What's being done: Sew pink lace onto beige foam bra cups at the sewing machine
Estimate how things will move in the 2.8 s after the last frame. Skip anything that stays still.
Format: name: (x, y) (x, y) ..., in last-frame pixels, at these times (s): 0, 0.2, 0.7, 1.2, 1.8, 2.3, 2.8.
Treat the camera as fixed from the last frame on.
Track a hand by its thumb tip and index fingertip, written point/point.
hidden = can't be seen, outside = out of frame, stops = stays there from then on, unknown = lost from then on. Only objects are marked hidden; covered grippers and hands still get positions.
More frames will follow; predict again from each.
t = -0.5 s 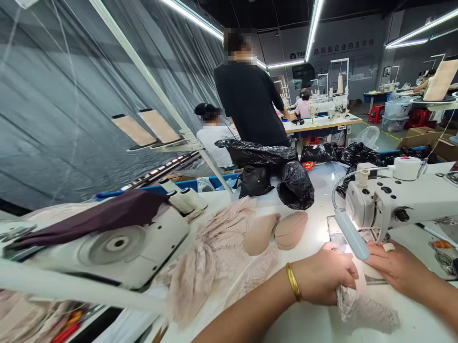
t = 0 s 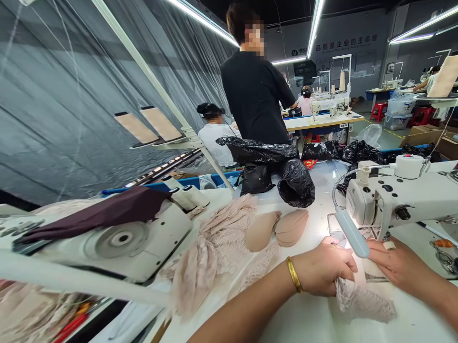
lace-covered foam bra cup: (360, 288) (360, 287) (356, 273) (353, 268) (354, 260) stops
left hand: (347, 291)/(347, 293) (346, 290)/(346, 292) (340, 272)/(338, 277) (333, 260)/(335, 267) (346, 254)/(345, 260) (349, 253)/(345, 260) unknown
right hand: (375, 256)/(361, 259) (374, 256)/(359, 258) (374, 260)/(361, 265) (375, 275)/(376, 289) (370, 266)/(367, 274) (375, 254)/(367, 252) (376, 253)/(364, 246)

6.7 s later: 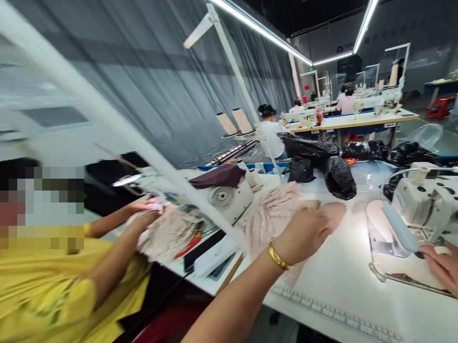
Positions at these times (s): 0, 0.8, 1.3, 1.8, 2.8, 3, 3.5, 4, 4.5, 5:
pink lace piece: (295, 264) (297, 259) (367, 296) (362, 292) (364, 289) (365, 291) (380, 307) (358, 237) (354, 238) (354, 238)
beige foam bra cup: (333, 214) (333, 214) (333, 214) (333, 214) (333, 216) (337, 221) (362, 299) (364, 256) (375, 252) (377, 252)
left hand: (330, 231)/(332, 230) (302, 237)/(299, 240) outside/(362, 341) (354, 320)/(359, 280) (326, 207)/(331, 209) (330, 211)/(332, 214) (382, 314)/(388, 270) (360, 279)/(352, 269) (378, 259)/(372, 263) (390, 268)/(383, 262)

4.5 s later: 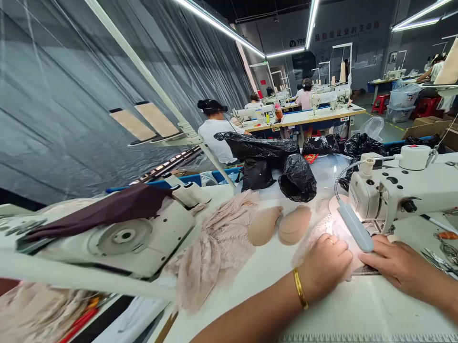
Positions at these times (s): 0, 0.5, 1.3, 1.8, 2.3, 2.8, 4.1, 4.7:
pink lace piece: (322, 243) (322, 243) (326, 228) (326, 224) (326, 260) (355, 328) (341, 292) (368, 300)
beige foam bra cup: (343, 252) (346, 252) (347, 243) (341, 233) (334, 267) (357, 336) (348, 298) (361, 273)
left hand: (347, 260)/(342, 266) (359, 266)/(351, 261) (350, 247)/(351, 245) (347, 237)/(344, 237) outside/(369, 322) (346, 339)/(353, 293) (334, 275)/(339, 267) (348, 293)/(353, 299)
right hand: (378, 261)/(357, 261) (379, 259)/(363, 262) (377, 252)/(357, 248) (377, 249)/(362, 248) (353, 262)/(349, 245) (369, 291)/(351, 265) (372, 306)/(373, 257) (374, 248)/(363, 258)

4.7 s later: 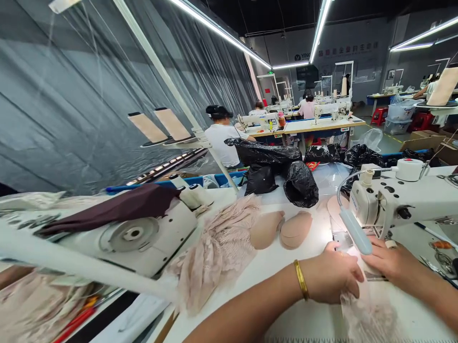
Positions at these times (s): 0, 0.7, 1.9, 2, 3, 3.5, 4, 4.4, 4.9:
pink lace piece: (366, 305) (385, 298) (365, 281) (365, 281) (351, 249) (352, 250) (352, 253) stops
beige foam bra cup: (360, 278) (368, 274) (357, 262) (357, 262) (354, 252) (357, 255) stops
left hand: (348, 298)/(352, 304) (357, 302)/(369, 303) (336, 266)/(343, 270) (336, 264)/(344, 268) (345, 263)/(344, 251) (341, 298)/(351, 268) (335, 254)/(347, 262) (333, 249)/(345, 257) (334, 248)/(344, 257)

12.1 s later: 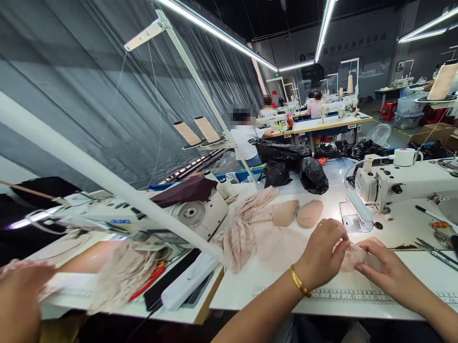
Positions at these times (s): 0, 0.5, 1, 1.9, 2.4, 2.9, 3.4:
pink lace piece: (356, 258) (351, 271) (350, 270) (349, 269) (351, 270) (361, 291) (341, 247)
beige foam bra cup: (285, 212) (285, 212) (286, 213) (284, 209) (336, 251) (340, 292) (339, 243)
left hand: (346, 242)/(347, 246) (350, 252)/(334, 257) (298, 220)/(299, 210) (283, 211)/(288, 209) (346, 245)/(347, 238) (362, 291)/(350, 264) (340, 256)/(336, 255)
right hand: (357, 262)/(354, 254) (367, 257)/(364, 262) (360, 235)/(363, 251) (359, 236)/(363, 250) (359, 242)/(357, 249) (362, 262)/(351, 266) (360, 247)/(352, 253)

